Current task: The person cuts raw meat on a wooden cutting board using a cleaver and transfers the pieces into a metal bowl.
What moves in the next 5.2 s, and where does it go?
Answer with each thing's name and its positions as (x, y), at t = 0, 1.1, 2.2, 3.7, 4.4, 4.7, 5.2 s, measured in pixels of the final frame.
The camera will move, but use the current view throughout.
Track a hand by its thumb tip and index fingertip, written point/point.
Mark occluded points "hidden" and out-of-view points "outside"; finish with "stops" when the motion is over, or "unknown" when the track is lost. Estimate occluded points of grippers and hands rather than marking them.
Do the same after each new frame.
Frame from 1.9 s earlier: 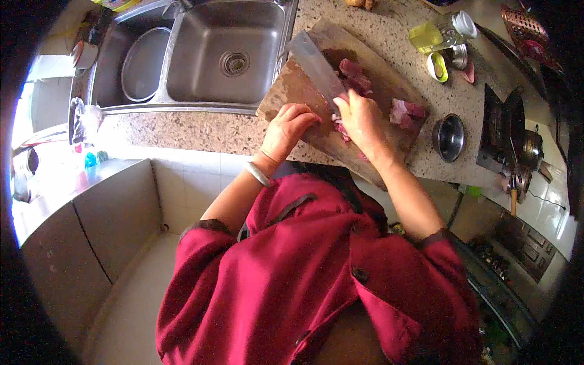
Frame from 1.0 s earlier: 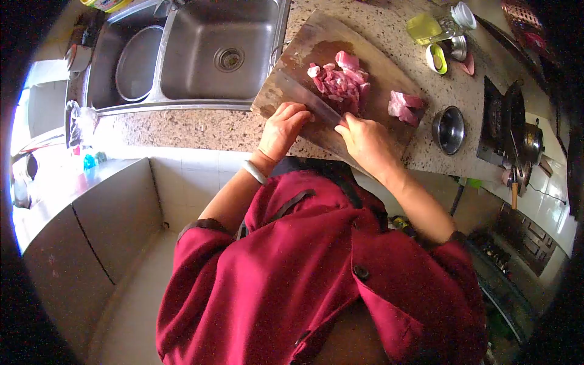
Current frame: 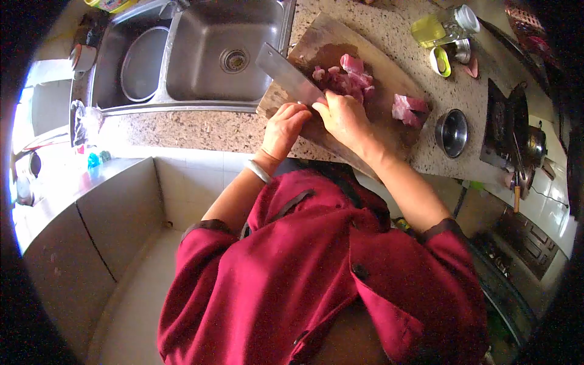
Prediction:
steel cleaver: (290, 77) (396, 126) (368, 138) (364, 137) stops
fatty meat scrap: hidden hidden (376, 97) (380, 95) (366, 71) stops
long red meat piece: hidden hidden hidden (375, 52) (377, 48) (374, 50) (348, 47)
left hand: (303, 121)/(309, 114) (377, 84)/(382, 82) (363, 76)/(370, 74) (378, 85)/(391, 80) (383, 39)/(381, 32) (365, 36)/(365, 37) (345, 44)/(334, 41)
right hand: (316, 103)/(326, 105) (412, 167)/(415, 164) (395, 162)/(396, 157) (390, 159)/(393, 156) stops

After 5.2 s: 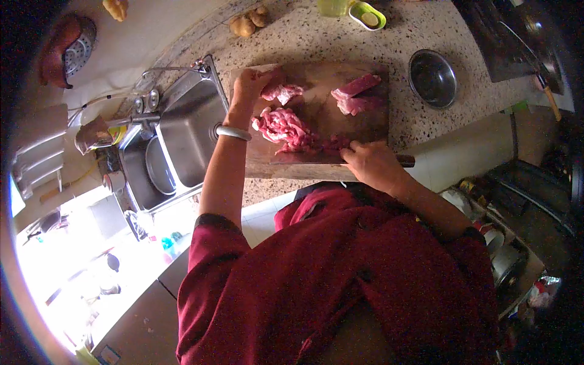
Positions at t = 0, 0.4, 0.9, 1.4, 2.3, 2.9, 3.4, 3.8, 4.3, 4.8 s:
steel cleaver: (310, 159) (310, 159) (294, 141) (302, 123) (285, 136) (289, 130) (288, 153) (266, 148) (265, 149) (287, 155)
pile of sliced meat strips: (286, 129) (286, 129) (274, 125) (279, 106) (290, 106) stops
long red meat piece: (274, 78) (276, 72) (230, 124) (264, 150) (270, 153) (266, 160) (267, 150) (267, 150) hidden hidden
left hand: (268, 78)/(261, 80) (283, 82)/(273, 72) (233, 120)/(235, 115) (275, 165)/(264, 149) (268, 159)/(263, 149) (242, 132)/(240, 129) (270, 165)/(270, 152) (273, 164)/(272, 152) (274, 164)/(271, 155) (274, 164)/(269, 156)
right hand: (350, 164)/(351, 158) (351, 166)/(349, 160) (328, 152)/(339, 148) (335, 139)/(346, 138) (315, 155)/(326, 156) (316, 153)/(329, 152) (313, 164)/(316, 156) (294, 159)/(301, 154) (293, 161)/(299, 156) (316, 171)/(322, 161)

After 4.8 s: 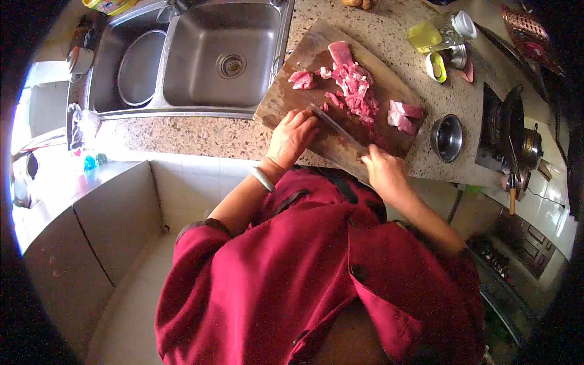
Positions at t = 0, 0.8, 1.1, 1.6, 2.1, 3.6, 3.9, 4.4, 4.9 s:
steel cleaver: (338, 129) (322, 110) (339, 132) (336, 119) (329, 107) (339, 133) (316, 107) (327, 123) (339, 132)
right hand: (363, 159)/(369, 153) (347, 139)/(356, 139) (367, 163)/(373, 160) (362, 152)/(369, 150) (354, 139)/(361, 139) (365, 160)/(372, 157) (343, 138)/(352, 136) (354, 153)/(363, 154) (367, 160)/(375, 159)

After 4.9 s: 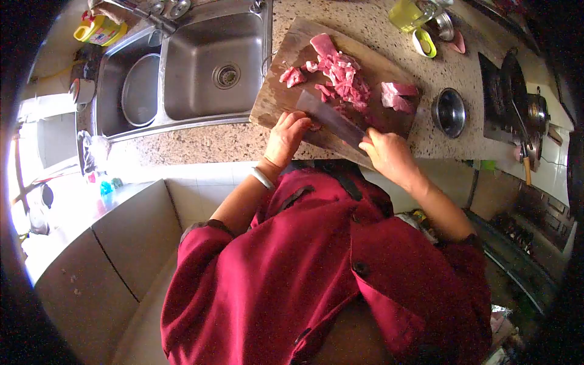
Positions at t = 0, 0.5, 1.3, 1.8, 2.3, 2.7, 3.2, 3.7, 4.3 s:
steel cleaver: (331, 120) (316, 103) (339, 107) (349, 97) (331, 101) (330, 111) (304, 88) (329, 109) (334, 97)
small red meat chunk: (293, 77) (293, 77) (302, 75) (309, 105) (306, 101) (301, 97) (304, 93) (301, 98) (312, 110)
left hand: (305, 129)/(310, 122) (307, 128)/(312, 122) (292, 79)/(294, 71) (305, 115)/(312, 106) (306, 117)/(310, 107) (306, 115)/(310, 105) (308, 111)/(311, 103) (304, 116)/(307, 108) (309, 118)/(315, 108)
right hand: (363, 143)/(372, 141) (344, 129)/(352, 130) (364, 131)/(374, 133) (373, 128)/(382, 130) (359, 131)/(368, 131) (363, 137)/(370, 134) (336, 111)/(341, 110) (357, 132)/(364, 127) (362, 128)/(370, 126)

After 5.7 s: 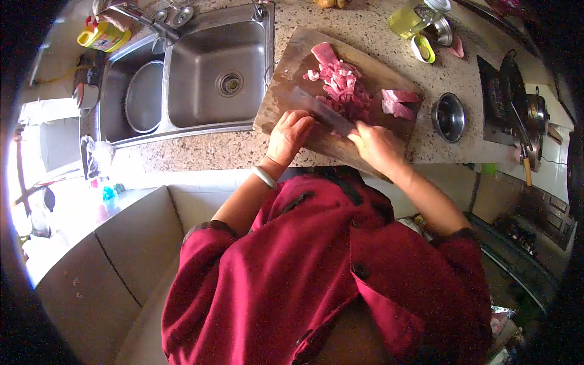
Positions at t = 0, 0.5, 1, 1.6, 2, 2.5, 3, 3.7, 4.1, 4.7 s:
steel cleaver: (321, 111) (309, 106) (330, 119) (323, 116) (339, 111) (323, 116) (303, 100) (330, 117) (312, 100) (356, 137)
left hand: (310, 128)/(312, 121) (311, 131)/(313, 122) (309, 131)/(314, 124) (308, 130)/(312, 124) (314, 134)/(318, 129) (313, 136)/(316, 130) (309, 134)/(314, 129) (306, 127)/(316, 119) (307, 130)/(315, 123) (329, 96)/(337, 87)
right hand: (352, 135)/(359, 135) (339, 132)/(348, 132) (362, 143)/(370, 143) (349, 141)/(359, 141) (362, 139)/(371, 138) (351, 138)/(361, 137) (332, 125)/(340, 124) (361, 140)/(370, 140) (339, 124)/(348, 125) (398, 139)/(401, 133)

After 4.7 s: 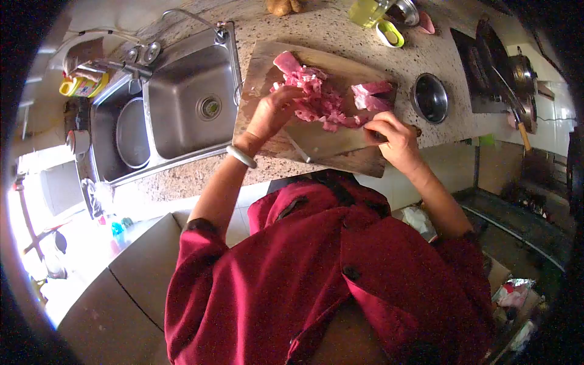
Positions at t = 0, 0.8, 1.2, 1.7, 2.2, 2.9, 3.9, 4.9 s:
steel cleaver: (327, 141) (328, 139) (337, 150) (332, 144) (331, 145) (332, 117) (315, 104) (298, 117)
pile of sliced meat strips: (315, 99) (318, 92) (315, 102) (315, 102) (315, 102) (312, 96) (308, 88) (308, 88)
flat pink meat slab: (287, 63) (287, 63) (289, 60) (285, 69) (308, 65) (280, 64) (293, 128) hidden
fatty meat scrap: hidden hidden hidden (317, 73) (317, 73) (279, 56) hidden hidden
left hand: (296, 105)/(302, 94) (316, 104)/(323, 97) (296, 70)/(297, 64) (295, 72)/(289, 62) (322, 67)/(314, 60) (278, 63)/(282, 55) (283, 108)/(279, 116) (304, 132)/(296, 118)
right hand: (370, 134)/(371, 128) (374, 129)/(376, 126) (380, 149)/(376, 143) (372, 151)/(370, 146) (371, 152)/(368, 146) (365, 125)/(367, 121) (347, 124)/(355, 125) (335, 130)/(338, 125)

